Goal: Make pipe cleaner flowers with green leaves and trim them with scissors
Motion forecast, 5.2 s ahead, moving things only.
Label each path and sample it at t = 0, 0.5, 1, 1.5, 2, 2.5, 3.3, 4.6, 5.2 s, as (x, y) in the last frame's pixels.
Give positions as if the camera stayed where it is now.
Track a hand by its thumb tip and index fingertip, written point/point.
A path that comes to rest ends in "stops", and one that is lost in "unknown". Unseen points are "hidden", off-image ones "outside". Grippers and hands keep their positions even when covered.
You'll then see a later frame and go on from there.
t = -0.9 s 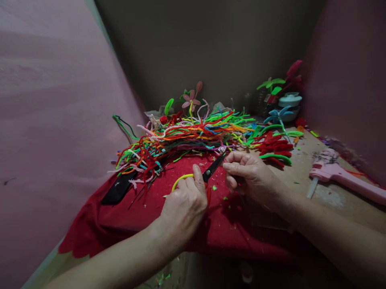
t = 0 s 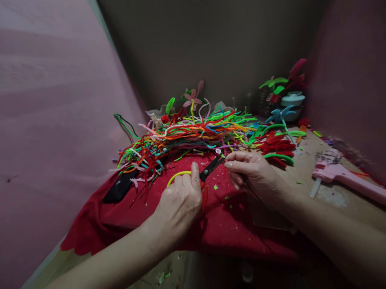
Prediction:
scissors with red and yellow handles: (202, 177) (200, 176) (195, 163) (188, 164) (203, 173) (201, 180) (203, 187) (205, 190) (198, 166)
thin wire flower stem with pink stamens: (226, 160) (228, 165) (251, 184) (229, 159) (232, 155) (231, 157) (231, 159) (230, 160) (227, 161)
left hand: (184, 187)/(195, 168) (180, 188)/(193, 169) (213, 173)/(208, 155) (208, 163)/(200, 150) (192, 185)/(202, 165) (191, 192)/(200, 171) (188, 197)/(202, 175) (194, 203)/(202, 182) (192, 175)/(196, 165)
right hand: (226, 164)/(228, 166) (229, 169)/(226, 164) (233, 183)/(224, 181) (225, 166)/(222, 159) (227, 157)/(229, 156) (226, 160)/(228, 161) (227, 164)/(229, 165) (226, 165)/(228, 165) (227, 162)/(228, 161)

